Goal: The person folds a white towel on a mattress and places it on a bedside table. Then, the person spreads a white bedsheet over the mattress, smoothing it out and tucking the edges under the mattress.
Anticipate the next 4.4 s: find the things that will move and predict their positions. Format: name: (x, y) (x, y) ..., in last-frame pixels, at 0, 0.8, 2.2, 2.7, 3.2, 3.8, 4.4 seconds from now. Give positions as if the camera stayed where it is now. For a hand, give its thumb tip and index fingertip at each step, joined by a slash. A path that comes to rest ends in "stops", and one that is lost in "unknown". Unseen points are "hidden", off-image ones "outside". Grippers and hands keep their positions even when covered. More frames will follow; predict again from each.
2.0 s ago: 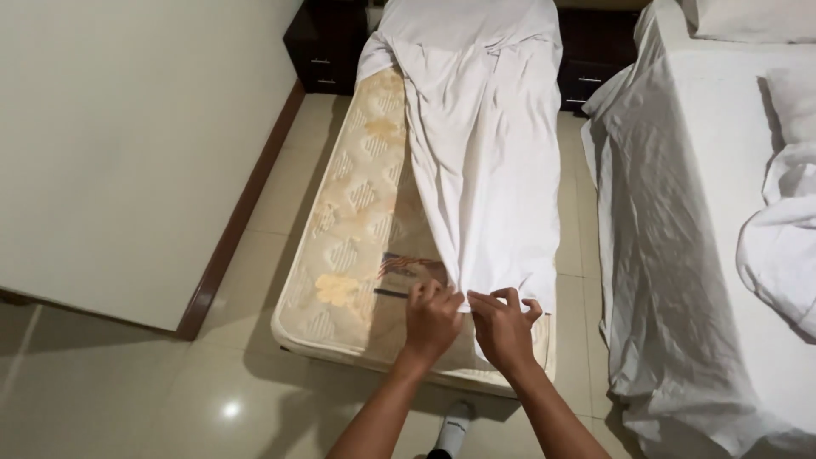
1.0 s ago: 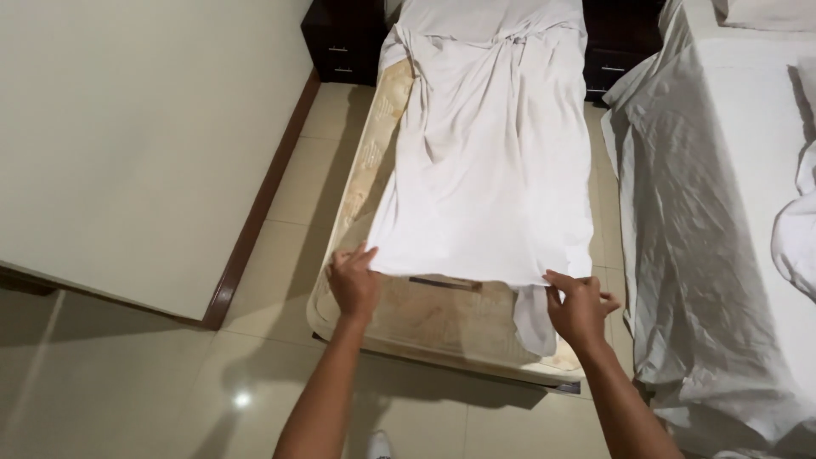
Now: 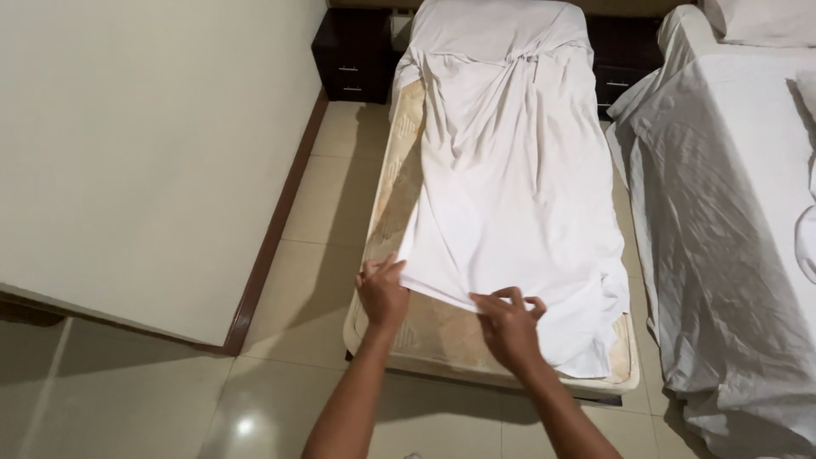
left hand: (400, 276)/(405, 265) (388, 307)/(387, 278) (260, 182)/(256, 155) (265, 167)/(265, 142) (266, 146)/(270, 122) (270, 141)/(276, 119) (297, 115)/(302, 96)
right hand: (478, 313)/(471, 300) (503, 298)/(510, 272) (379, 206)/(390, 175) (366, 193)/(380, 165) (350, 185)/(366, 159) (358, 175)/(375, 152) (370, 148)/(385, 126)

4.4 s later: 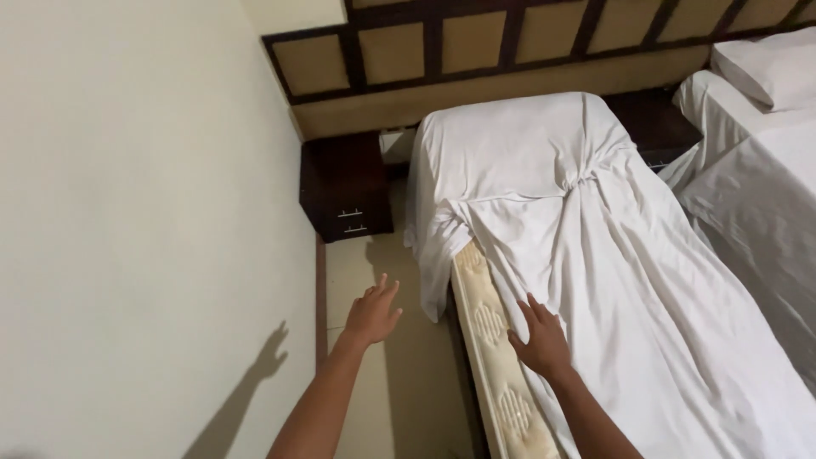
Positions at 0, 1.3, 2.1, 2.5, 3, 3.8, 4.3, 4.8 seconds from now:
white bedsheet: (618, 268) (618, 268) (564, 221) (572, 229) (574, 236) (557, 228) (566, 230) (574, 220)
left hand: (399, 312)/(395, 282) (457, 252)/(457, 232) (487, 241)/(470, 219) (488, 242)/(473, 220) (485, 244)/(474, 223) (470, 223)/(462, 201) (468, 215)/(463, 193) (466, 205)/(470, 190)
right hand: (510, 334)/(521, 300) (486, 257)/(497, 229) (489, 244)/(493, 218) (489, 242)/(495, 220) (488, 244)/(497, 225) (470, 226)/(480, 206) (470, 218)/(480, 202) (474, 213)/(480, 202)

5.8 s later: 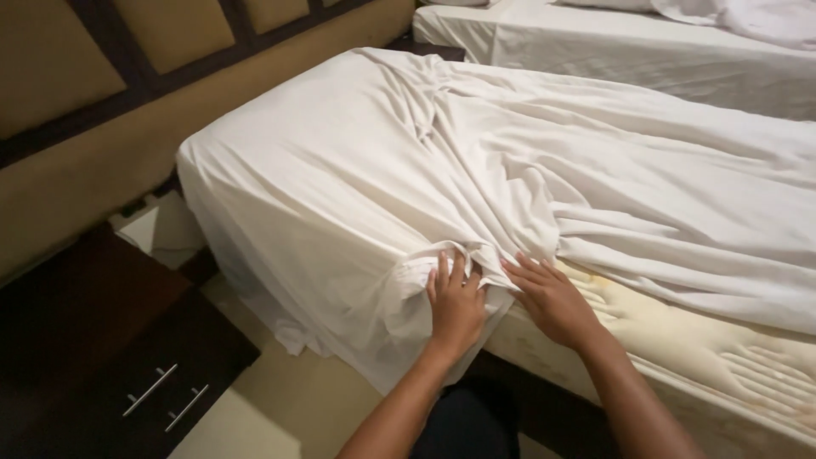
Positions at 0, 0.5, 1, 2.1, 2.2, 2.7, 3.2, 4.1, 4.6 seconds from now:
white bedsheet: (497, 172) (527, 165) (541, 161) (585, 160) (594, 162) (600, 165) (582, 161) (552, 161) (548, 165)
left hand: (482, 291)/(480, 267) (531, 281)/(496, 224) (541, 244)/(506, 203) (621, 273)/(631, 232) (617, 267)/(628, 240) (701, 311)/(714, 302) (582, 282)/(592, 248) (558, 239)/(553, 212) (535, 252)/(537, 216)
right hand: (515, 296)/(503, 271) (549, 271)/(563, 222) (585, 260)/(599, 231) (739, 293)/(740, 262) (733, 300)/(763, 254) (715, 309)/(707, 276) (750, 279)/(747, 255) (565, 260)/(576, 224) (619, 260)/(603, 234)

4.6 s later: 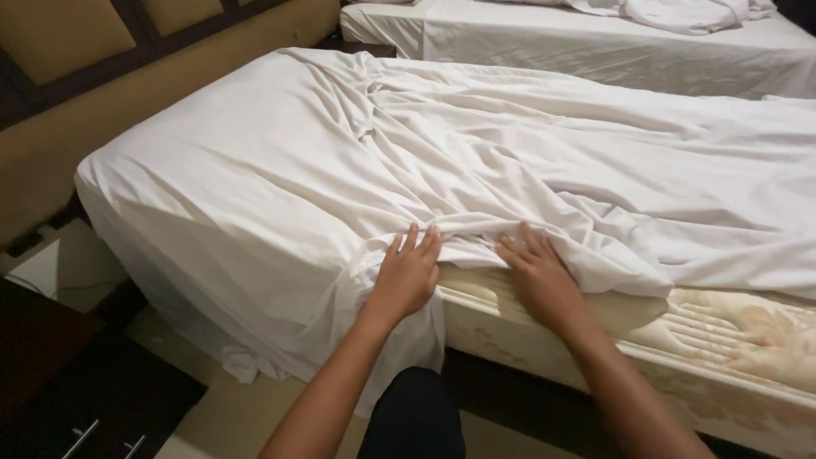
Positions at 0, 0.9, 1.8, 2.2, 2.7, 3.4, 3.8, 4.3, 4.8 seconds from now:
white bedsheet: (440, 179) (450, 177) (440, 184) (427, 191) (429, 193) (431, 183) (436, 180) (431, 159) (448, 163)
left hand: (436, 268)/(435, 232) (457, 214)/(449, 204) (439, 278)/(443, 240) (440, 302)/(460, 280) (427, 261)/(427, 250) (465, 298)/(437, 252) (442, 291)/(446, 267) (520, 296)/(534, 279) (516, 259)/(520, 226)
right hand: (515, 270)/(498, 245) (470, 309)/(474, 264) (481, 258)/(471, 236) (511, 306)/(487, 280) (481, 322)/(479, 284) (469, 277)/(471, 242) (489, 281)/(482, 262) (591, 280)/(583, 259) (561, 296)/(579, 239)

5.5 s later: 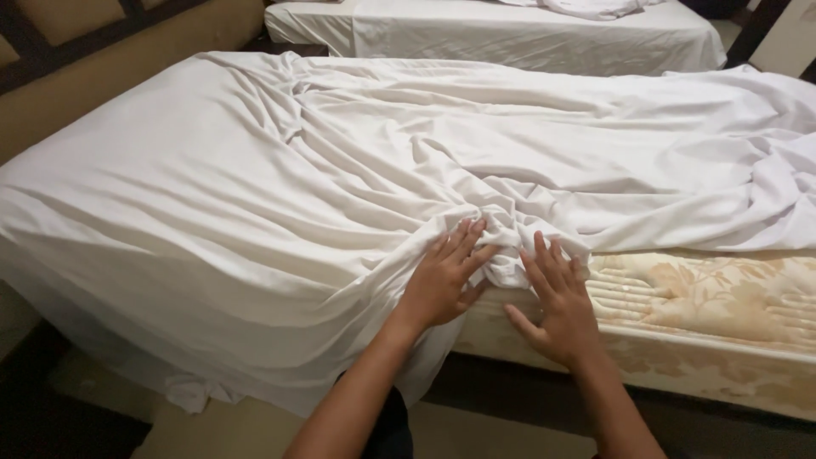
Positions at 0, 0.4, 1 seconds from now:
white bedsheet: (402, 172) (413, 175) (444, 192)
left hand: (482, 287)/(493, 247) (476, 281)/(494, 262) (550, 363)/(563, 340)
right hand: (509, 304)/(519, 249) (512, 291)/(501, 245) (579, 385)/(576, 332)

